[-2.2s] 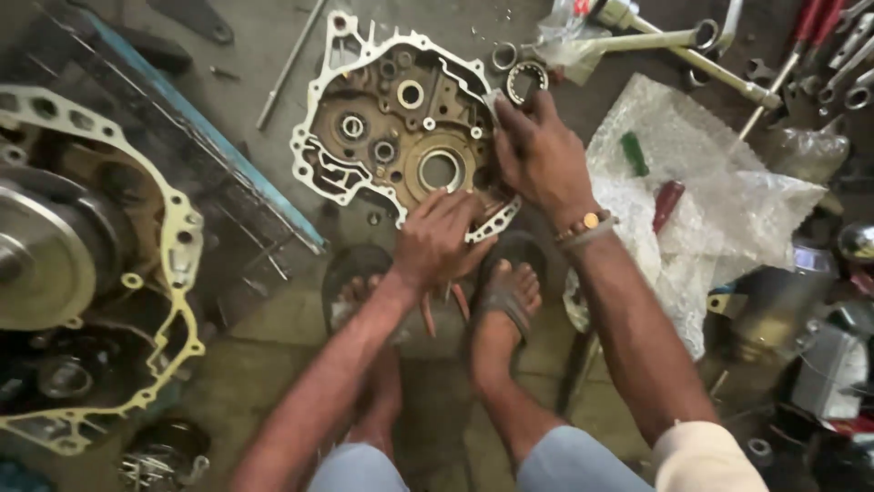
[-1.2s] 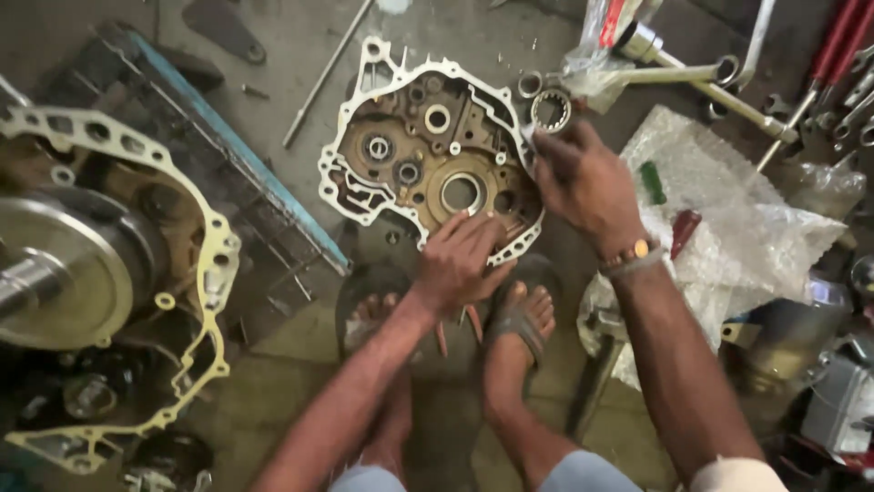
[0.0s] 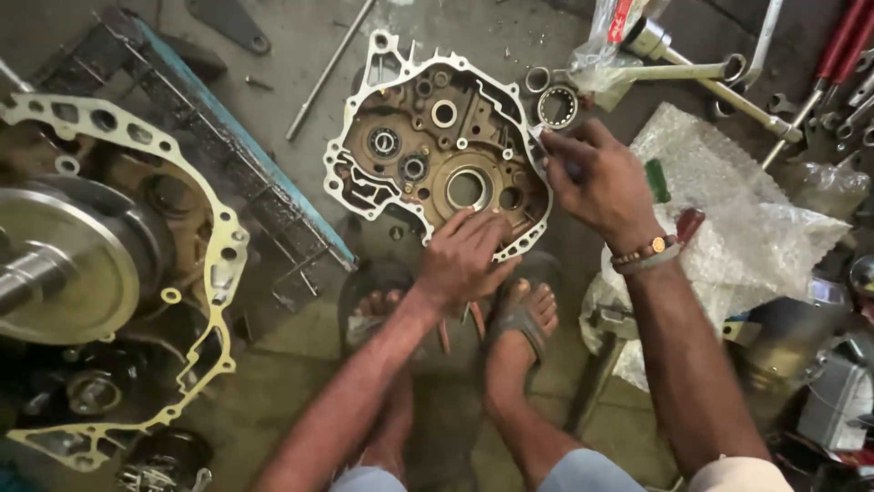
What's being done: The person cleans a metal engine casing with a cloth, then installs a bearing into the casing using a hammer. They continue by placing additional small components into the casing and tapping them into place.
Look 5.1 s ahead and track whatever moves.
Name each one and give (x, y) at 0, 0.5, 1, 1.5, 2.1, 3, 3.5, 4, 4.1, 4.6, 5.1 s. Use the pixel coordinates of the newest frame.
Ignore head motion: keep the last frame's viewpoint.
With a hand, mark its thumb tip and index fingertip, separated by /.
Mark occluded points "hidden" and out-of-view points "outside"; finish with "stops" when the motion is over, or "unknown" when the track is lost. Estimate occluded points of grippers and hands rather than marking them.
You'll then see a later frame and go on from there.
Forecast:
small pale cleaning scrap: (537, 133) (538, 134) (540, 133) (539, 127) (545, 134) (539, 135) (538, 133) (538, 138) (536, 130) (532, 133) (494, 95)
right hand: (551, 158)/(544, 135) (551, 169)/(545, 146) (553, 169)/(547, 148) (552, 164)/(548, 142) (552, 164)/(551, 139) (547, 166)/(545, 136) (543, 157)/(543, 131) (547, 165)/(545, 138) (544, 167)/(542, 141) (538, 162)/(534, 136) (513, 126)/(505, 93)

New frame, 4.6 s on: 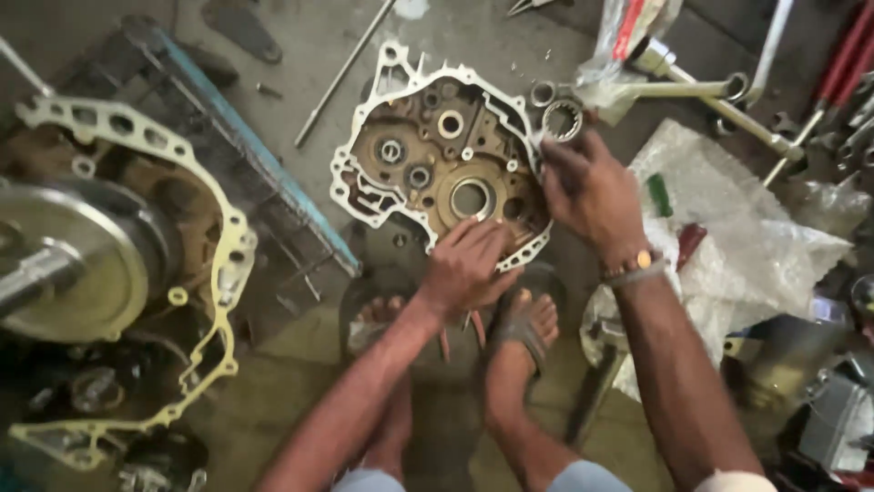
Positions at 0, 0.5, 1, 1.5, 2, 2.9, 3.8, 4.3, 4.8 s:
small pale cleaning scrap: (537, 141) (501, 103) (457, 70) (440, 71) (439, 80) (437, 88) (432, 89) hidden hidden
left hand: (516, 266)/(502, 229) (516, 264)/(505, 235) (513, 264)/(503, 239) (513, 268)/(503, 240) (513, 268)/(503, 238) (510, 276)/(505, 232) (500, 280)/(495, 250) (510, 270)/(499, 241) (511, 271)/(500, 237)
right hand: (543, 170)/(539, 144) (519, 133)/(512, 101) (483, 113)/(458, 74) (468, 123)/(436, 84) (460, 123)/(434, 89) (450, 139)/(423, 83) (451, 127)/(422, 76) (452, 82)/(420, 70) (464, 12)/(452, 10)

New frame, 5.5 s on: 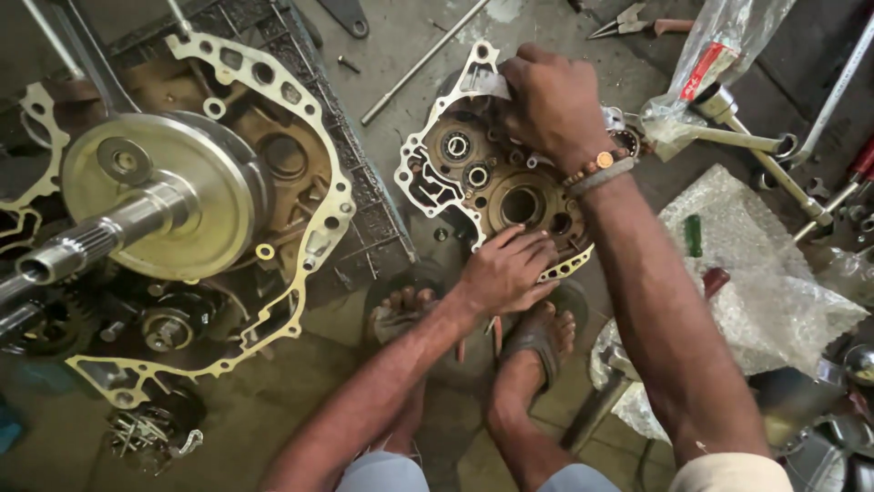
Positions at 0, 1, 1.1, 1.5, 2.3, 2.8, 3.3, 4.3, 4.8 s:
small pale cleaning scrap: (489, 85) (511, 69) (506, 73) (479, 77) (588, 77) (565, 110) hidden hidden hidden
silver ball bearing: hidden hidden hidden hidden hidden (475, 110) (475, 110) (534, 205) (527, 202)
left hand: (553, 284)/(550, 249) (556, 284)/(551, 250) (555, 285)/(551, 247) (554, 283)/(549, 248) (554, 283)/(550, 249) (554, 284)/(551, 249) (553, 256)/(544, 220) (539, 235)/(547, 215) (542, 234)/(542, 209)
right hand: (497, 105)/(515, 87) (503, 80)/(523, 83) (516, 93)/(517, 82) (500, 111)/(511, 72) (586, 76)/(609, 57) (553, 124)/(567, 101) (625, 236)/(639, 253) (647, 283)/(665, 283) (648, 282)/(667, 280)

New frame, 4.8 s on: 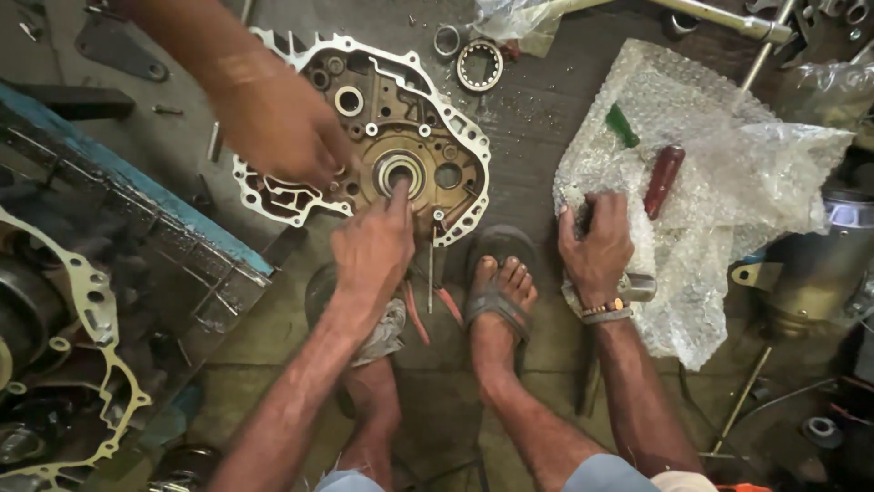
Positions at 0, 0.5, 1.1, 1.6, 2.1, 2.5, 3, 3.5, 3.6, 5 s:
steel-headed hammer: (601, 332) (601, 332) (601, 332) (601, 307) (603, 319) (632, 324) (486, 219) (481, 189) (463, 187) (536, 195)
left hand: (410, 209)/(403, 182) (408, 202)/(404, 198) (417, 201)/(409, 183) (406, 202)/(387, 154) (418, 205)/(399, 161) (334, 171)/(292, 131) (357, 177)/(317, 133) (348, 178)/(322, 133) (347, 177)/(319, 133) (339, 178)/(319, 129)
right hand: (569, 209)/(588, 200) (572, 209)/(592, 199) (576, 209)/(595, 200) (565, 267)/(583, 263) (601, 335)/(629, 324) (595, 358)/(601, 344) (430, 273)/(444, 227) (414, 246)/(420, 211) (409, 244)/(412, 201) (460, 252)/(466, 210)

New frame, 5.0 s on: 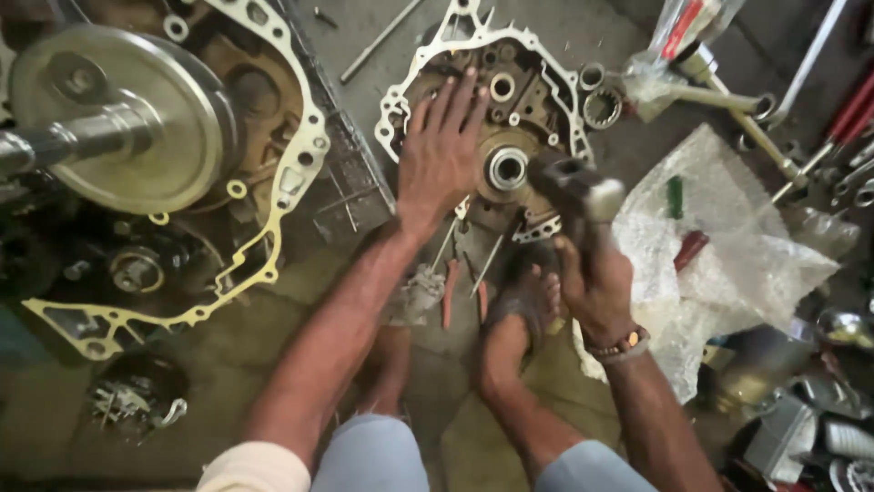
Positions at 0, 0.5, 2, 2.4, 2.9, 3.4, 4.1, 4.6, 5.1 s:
steel-headed hammer: (584, 225) (578, 204) (559, 217) (527, 203) (553, 198) (588, 207) (569, 196) (541, 192) (545, 209)
left hand: (468, 139)/(476, 90) (469, 139)/(473, 93) (470, 135)/(480, 80) (471, 139)/(482, 85) (471, 141)/(477, 87) (469, 131)/(480, 79) (473, 132)/(479, 77) (496, 139)/(490, 89) (477, 132)/(488, 80)
right hand: (557, 240)/(575, 205) (550, 229)/(567, 203) (557, 233)/(574, 194) (529, 220)/(546, 171) (548, 228)/(565, 187) (559, 221)/(577, 191) (550, 225)/(569, 176) (531, 221)/(548, 182) (545, 222)/(560, 176)

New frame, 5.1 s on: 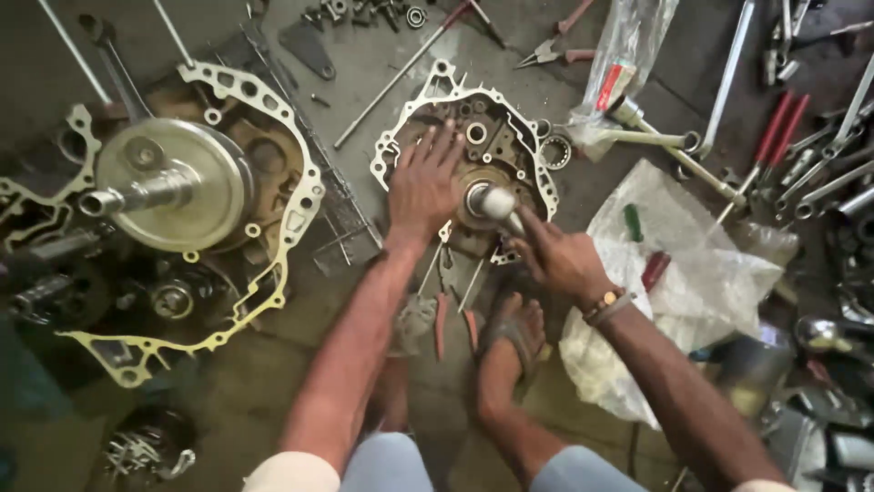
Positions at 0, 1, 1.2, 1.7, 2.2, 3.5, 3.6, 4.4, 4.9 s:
steel-headed hammer: (516, 224) (588, 292) (608, 316) (604, 314) (605, 315) (607, 312) (606, 313) (604, 314) (634, 303)
silver ball bearing: (479, 200) (479, 200) (491, 188) (492, 186) (496, 183) (490, 191) (489, 194) (489, 190) (476, 188)
left hand: (453, 166)/(457, 123) (479, 184)/(479, 161) (492, 202)/(498, 193) (492, 203)/(490, 207) (496, 194)/(493, 197) (487, 204)/(481, 206) (490, 199)/(484, 197) (488, 207)/(477, 204) (398, 340)/(411, 320)
right hand: (519, 238)/(527, 197) (589, 288)/(583, 279) (613, 306)/(601, 312) (611, 304)/(600, 313) (612, 303)/(602, 310) (610, 302)/(601, 302) (609, 303)/(600, 305) (608, 305)/(601, 302) (641, 306)/(650, 301)

